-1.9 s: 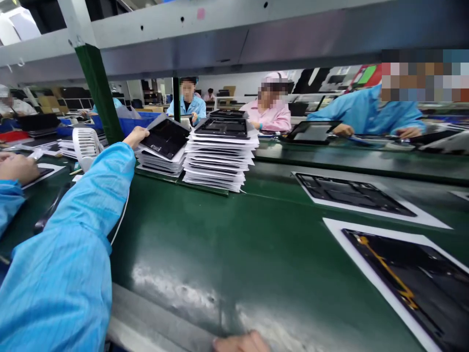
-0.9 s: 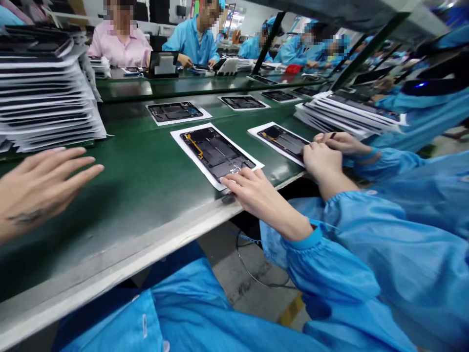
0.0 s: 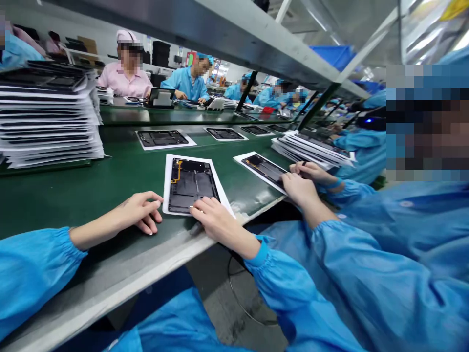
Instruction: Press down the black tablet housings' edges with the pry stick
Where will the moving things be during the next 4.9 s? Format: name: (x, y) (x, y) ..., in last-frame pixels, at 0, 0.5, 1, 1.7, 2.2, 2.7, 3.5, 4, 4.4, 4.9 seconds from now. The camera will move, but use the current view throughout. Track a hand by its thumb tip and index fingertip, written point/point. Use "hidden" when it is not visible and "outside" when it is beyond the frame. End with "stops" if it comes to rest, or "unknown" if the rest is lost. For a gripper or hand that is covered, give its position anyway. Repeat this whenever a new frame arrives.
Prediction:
black pry stick: hidden hidden (134, 294) (91, 339) (111, 305) (83, 320) (77, 346) (72, 348) (69, 348) hidden
black tablet housing on white sheet: (193, 186) (181, 192) (105, 229) (106, 232) (103, 230) (111, 231) (113, 230) (113, 230) (109, 232) (104, 226)
left hand: (170, 205)/(162, 203) (170, 194)/(165, 201) (70, 262)/(75, 242) (37, 317)/(49, 308) (43, 304)/(46, 309) (41, 295)/(45, 287) (42, 305)/(48, 304) (33, 317)/(46, 305) (15, 349)/(49, 309) (45, 328)/(58, 280)
right hand: (203, 214)/(194, 216) (195, 221)/(181, 228) (124, 291)/(97, 298) (67, 327)/(43, 330) (84, 303)/(64, 304) (76, 290)/(66, 306) (64, 311)/(57, 306) (60, 314)/(55, 309) outside/(50, 305) (80, 291)/(48, 287)

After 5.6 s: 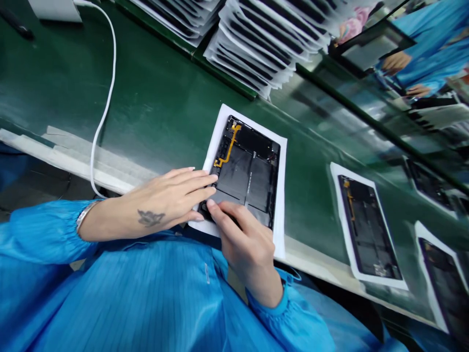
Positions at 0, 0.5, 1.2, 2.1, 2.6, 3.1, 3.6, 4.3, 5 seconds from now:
black pry stick: hidden hidden hidden hidden hidden (285, 272) (259, 238) (289, 256) (275, 284)
black tablet housing on white sheet: (245, 174) (244, 173) (246, 170) (252, 183) (255, 184) (258, 182) stops
left hand: (203, 215)/(216, 193) (203, 218)/(216, 193) (202, 217)/(215, 192) (190, 203)/(207, 190) (190, 208)/(206, 205) (196, 211)/(217, 211) (203, 219)/(215, 211) (193, 210)/(209, 211) (208, 216)/(222, 216)
right hand: (219, 216)/(208, 204) (228, 218)/(213, 208) (210, 217)/(207, 220) (293, 260)/(280, 221) (221, 239)/(222, 228) (245, 237)/(242, 229) (230, 217)/(220, 220) (248, 230)/(242, 232) (239, 243)/(235, 240)

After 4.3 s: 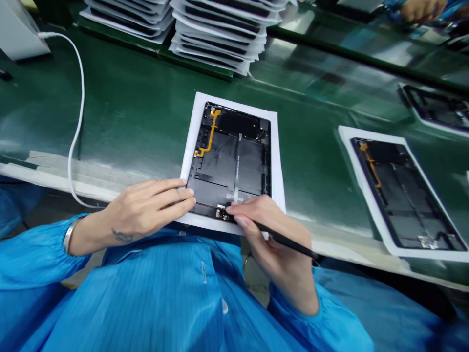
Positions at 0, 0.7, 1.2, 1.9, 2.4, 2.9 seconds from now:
black pry stick: (275, 236) (265, 268) (279, 252) (263, 244) (283, 245) (222, 242)
left hand: (174, 204)/(192, 202) (190, 208)/(207, 205) (192, 208)/(212, 204) (188, 207)/(203, 206) (184, 205)/(203, 205) (171, 211)/(176, 217)
right hand: (231, 215)/(224, 217) (226, 230)/(218, 227) (238, 222)/(228, 220) (228, 220)/(218, 219) (245, 220)/(233, 217) (209, 227)/(208, 218)

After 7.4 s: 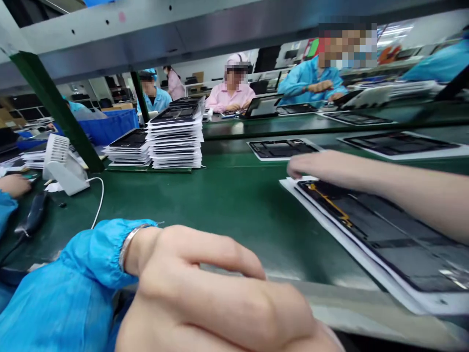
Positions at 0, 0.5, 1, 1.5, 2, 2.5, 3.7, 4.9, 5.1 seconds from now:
black pry stick: hidden hidden hidden hidden (430, 317) (357, 291) hidden (177, 322) (171, 314)
black tablet housing on white sheet: hidden hidden hidden hidden hidden hidden (237, 222) (170, 234) (172, 231)
black tablet housing on white sheet: (392, 235) (392, 235) (392, 235) (392, 235) (383, 224) (306, 209) (252, 189) (257, 195) (257, 195)

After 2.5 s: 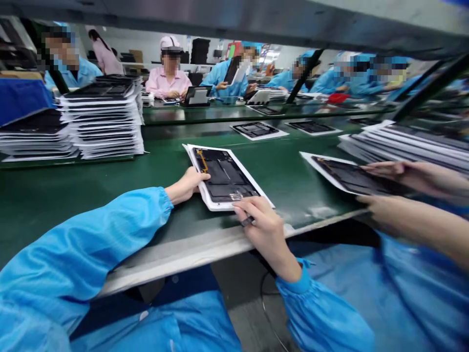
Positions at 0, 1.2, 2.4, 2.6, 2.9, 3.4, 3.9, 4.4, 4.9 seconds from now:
black pry stick: (248, 220) hidden (117, 307) (112, 303) (113, 295) (95, 289) (106, 278) (100, 298) (91, 311)
black tablet housing on white sheet: hidden (178, 196) (107, 226) (110, 222) (110, 220) (112, 221) (117, 219) (120, 220) (124, 220)
black tablet housing on white sheet: (226, 176) (191, 167) (196, 171) stops
left hand: (213, 168)/(212, 170) (165, 185)/(167, 188) (64, 247)/(78, 232) (75, 287)/(82, 280) (79, 283)/(81, 285) (81, 266)/(83, 267) (77, 270)/(80, 262) (76, 268)/(78, 269) (69, 279)/(81, 271)
right hand: (236, 206)/(231, 208) (195, 189)/(187, 194) (96, 298)/(82, 296) (93, 295)/(78, 293) (97, 288)/(80, 284) (104, 264)/(89, 262) (91, 260)/(91, 272) (94, 273)/(80, 270) (92, 276)/(85, 274)

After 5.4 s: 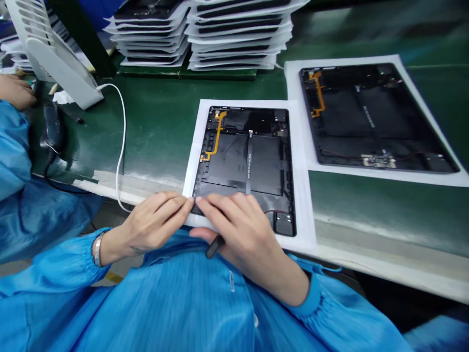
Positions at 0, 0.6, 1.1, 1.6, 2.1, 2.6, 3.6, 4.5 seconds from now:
black pry stick: (216, 244) hidden hidden hidden hidden (377, 307) (282, 275) (245, 227)
black tablet housing on white sheet: (245, 169) (230, 167) (224, 162) (226, 161) (226, 159) (235, 168) (232, 166) (228, 163)
left hand: (181, 216)/(198, 204) (195, 214)/(207, 182) (197, 214)/(207, 184) (197, 217)/(205, 185) (196, 214)/(207, 185) (174, 199)/(187, 185) (188, 210)/(208, 204) (184, 212)/(198, 210)
right hand: (193, 227)/(198, 197) (218, 210)/(198, 202) (210, 210)/(201, 203) (201, 218)/(204, 212) (204, 218)/(204, 213) (297, 238)/(252, 185) (235, 230)/(221, 222) (213, 213)/(206, 216)

